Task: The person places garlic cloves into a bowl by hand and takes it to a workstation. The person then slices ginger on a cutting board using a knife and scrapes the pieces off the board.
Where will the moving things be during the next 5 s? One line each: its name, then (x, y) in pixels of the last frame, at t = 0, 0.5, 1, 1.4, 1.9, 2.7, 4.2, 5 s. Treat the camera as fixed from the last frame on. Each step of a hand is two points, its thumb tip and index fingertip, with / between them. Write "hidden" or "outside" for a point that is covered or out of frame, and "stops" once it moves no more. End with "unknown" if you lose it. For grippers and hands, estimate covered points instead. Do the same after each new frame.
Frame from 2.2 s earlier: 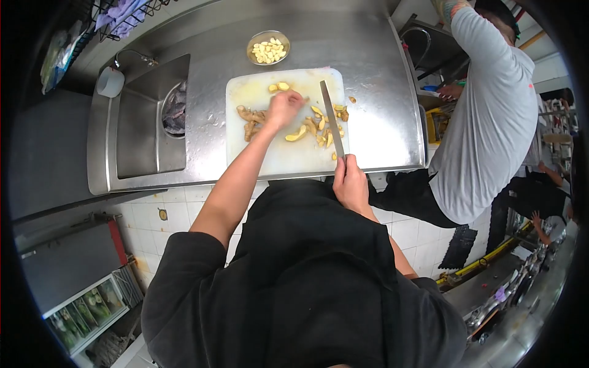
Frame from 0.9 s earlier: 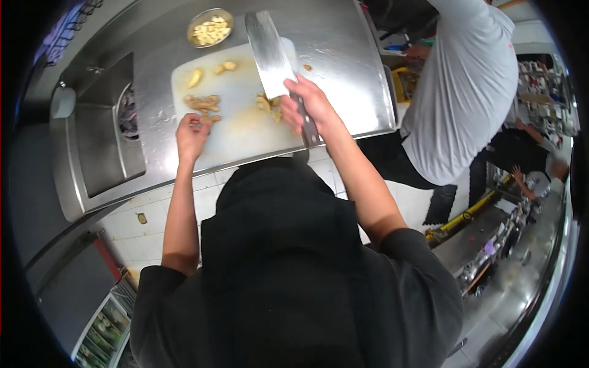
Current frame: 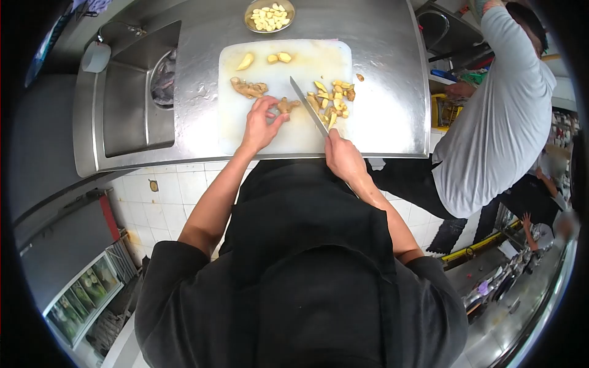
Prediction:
cleaver knife: (311, 109) (298, 113) (297, 97) (300, 113) (299, 99) (304, 116) (308, 116) (304, 106)
small knobby ginger piece: (286, 107) (285, 108) (288, 111) (289, 111) (290, 113) (295, 117) stops
left hand: (285, 115)/(279, 102) (285, 113)/(283, 102) (288, 114)/(286, 104) (289, 113)/(289, 106) (289, 116)/(289, 111) (292, 116)/(294, 112) (297, 124)/(300, 115) (297, 127)/(296, 118)
right hand: (328, 141)/(334, 141) (326, 148)/(326, 143) (321, 131)/(321, 129) (320, 144)/(324, 143) (324, 134)/(324, 131) (324, 151)/(326, 149) (321, 149)/(324, 148) (327, 144)/(328, 141)

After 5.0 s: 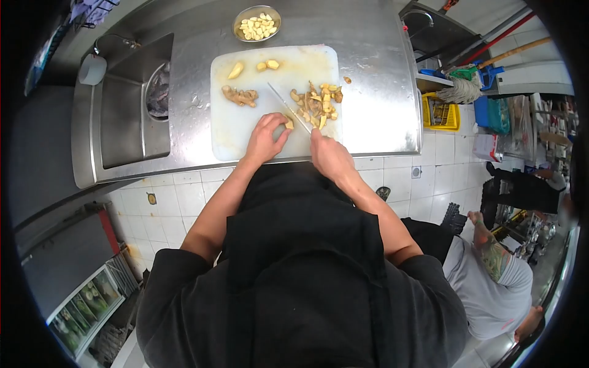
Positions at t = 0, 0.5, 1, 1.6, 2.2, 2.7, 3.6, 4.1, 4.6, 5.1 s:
cleaver knife: (293, 110) (291, 128) (290, 122) (288, 106) (295, 119) (288, 105) (296, 107) (292, 110) (293, 122) (291, 108)
right hand: (318, 145)/(319, 143) (322, 163)/(323, 156) (323, 153)/(321, 150) (314, 136)/(316, 134) (317, 155)/(318, 151) (311, 138)/(314, 136) (313, 132)/(314, 129) (309, 143)/(313, 140) (322, 157)/(322, 153) (310, 132)/(310, 128)

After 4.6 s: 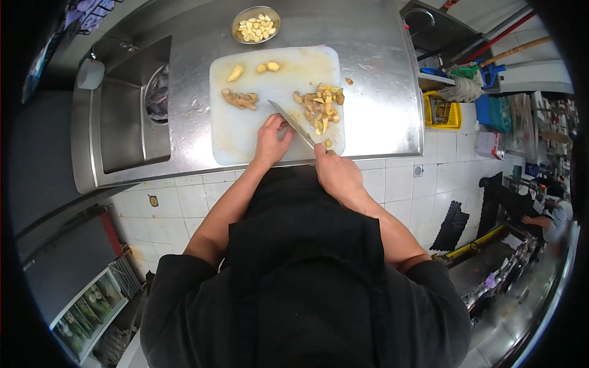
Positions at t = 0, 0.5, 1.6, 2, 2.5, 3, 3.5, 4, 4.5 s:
cleaver knife: (294, 126) (292, 111) (302, 129) (297, 103) (301, 115) (304, 115) (301, 112) (284, 119) (274, 110)
small knobby ginger piece: (285, 126) (292, 124) (292, 124) (291, 128) (283, 114) (251, 77) stops
long knobby ginger piece: (240, 99) (240, 99) (240, 99) (240, 99) (240, 99) (240, 100) (284, 122) stops
left hand: (291, 129)/(289, 119) (291, 128)/(289, 120) (293, 128)/(292, 120) (288, 133)/(288, 123) (285, 120)/(279, 112) (238, 101)/(233, 91) (279, 124)/(280, 116) stops
right hand: (324, 161)/(325, 157) (312, 135)/(312, 131) (321, 168)/(323, 162) (314, 138)/(317, 135) (318, 144)/(320, 142) (319, 144)/(324, 142) (324, 145)/(326, 141) (320, 156)/(319, 148) (306, 139)/(306, 135)

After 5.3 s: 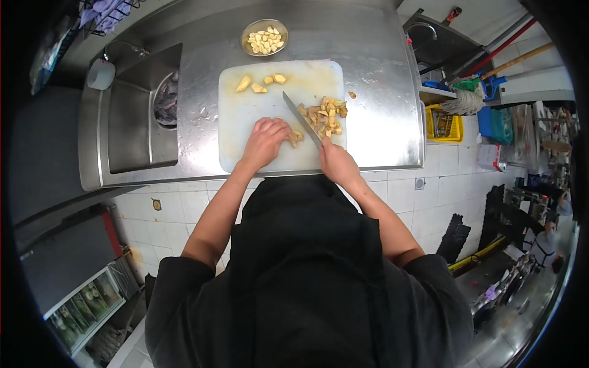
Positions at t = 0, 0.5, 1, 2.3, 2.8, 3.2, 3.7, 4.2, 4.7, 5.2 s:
cleaver knife: (304, 121) (298, 130) (298, 124) (308, 138) (298, 121) (303, 140) (289, 127) (302, 148) (290, 123) (281, 130)
long knobby ginger piece: (292, 136) (288, 135) (285, 134) (289, 139) (287, 142) (286, 141) (285, 142) (280, 149) (279, 146) (280, 144)
left hand: (286, 138)/(289, 132) (285, 140)/(287, 130) (291, 139)/(288, 127) (294, 136)/(290, 128) (290, 138)/(287, 130) (295, 144)/(281, 131) (292, 145)/(280, 134) (293, 150)/(276, 145) (280, 154)/(274, 141) (282, 153)/(276, 142)
right hand: (323, 152)/(325, 148) (323, 165)/(323, 161) (320, 156)/(320, 153) (324, 167)/(328, 167) (311, 151)/(315, 150) (321, 171)/(325, 169) (305, 157)/(308, 156) (319, 178)/(323, 178) (311, 156)/(314, 154) (310, 165)/(313, 159)

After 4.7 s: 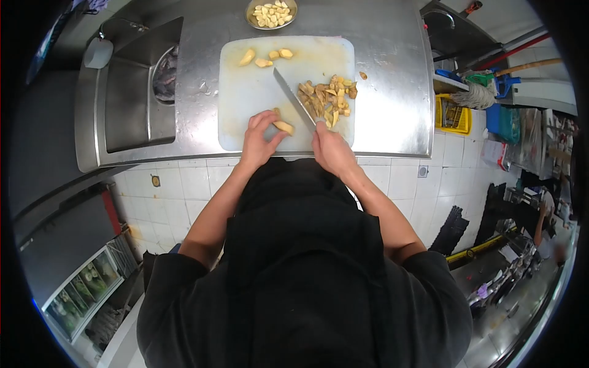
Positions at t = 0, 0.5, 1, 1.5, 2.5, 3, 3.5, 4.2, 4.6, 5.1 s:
cleaver knife: (295, 101) (286, 108) (287, 114) (293, 112) (274, 119) (276, 125) (277, 117) (271, 120) (272, 119) (271, 103)
long knobby ginger piece: (283, 125) (284, 123) (285, 123) (275, 115) (272, 123) (270, 130) (274, 122) (268, 129) (269, 129) (275, 124)
left hand: (283, 134)/(277, 119) (286, 133)/(279, 120) (291, 132)/(280, 116) (268, 127)/(269, 113) (276, 127)/(272, 114) (277, 130)/(272, 115) (278, 127)/(273, 114) (274, 132)/(271, 119) stops
right hand: (317, 137)/(319, 135) (314, 146)/(318, 141) (313, 151)/(316, 143) (317, 147)/(322, 142) (304, 155)/(307, 148) (302, 166)/(306, 155) (299, 161)/(300, 152) (301, 159)/(303, 151) (302, 154)/(303, 148) (294, 130)/(295, 123)

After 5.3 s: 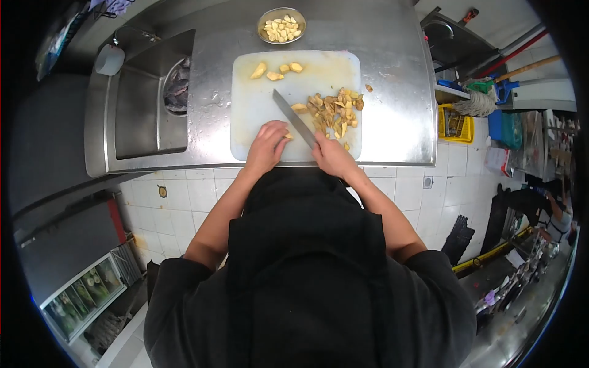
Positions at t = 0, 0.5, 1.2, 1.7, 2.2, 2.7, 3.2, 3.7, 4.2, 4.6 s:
cleaver knife: (295, 120) (303, 121) (291, 127) (288, 110) (304, 122) (311, 131) (299, 126) (295, 128) (305, 133) (312, 142)
long knobby ginger piece: (287, 136) (293, 132) (288, 137) (293, 133) (293, 134) (281, 107) (289, 134) (289, 133) (265, 88) (262, 84)
left hand: (288, 139)/(286, 131) (291, 132)/(289, 129) (295, 138)/(292, 127) (293, 140)/(290, 130) (297, 138)/(293, 123) (284, 116)/(282, 103) (294, 139)/(290, 128) (292, 139)/(290, 127) (267, 93)/(266, 81) (305, 107)/(306, 98)
right hand: (314, 148)/(317, 143) (323, 155)/(327, 149) (317, 162)/(320, 157) (310, 134)/(310, 129) (323, 156)/(325, 149) (329, 161)/(332, 158) (318, 161)/(322, 156) (311, 161)/(314, 155) (324, 164)/(327, 159) (329, 171)/(333, 169)

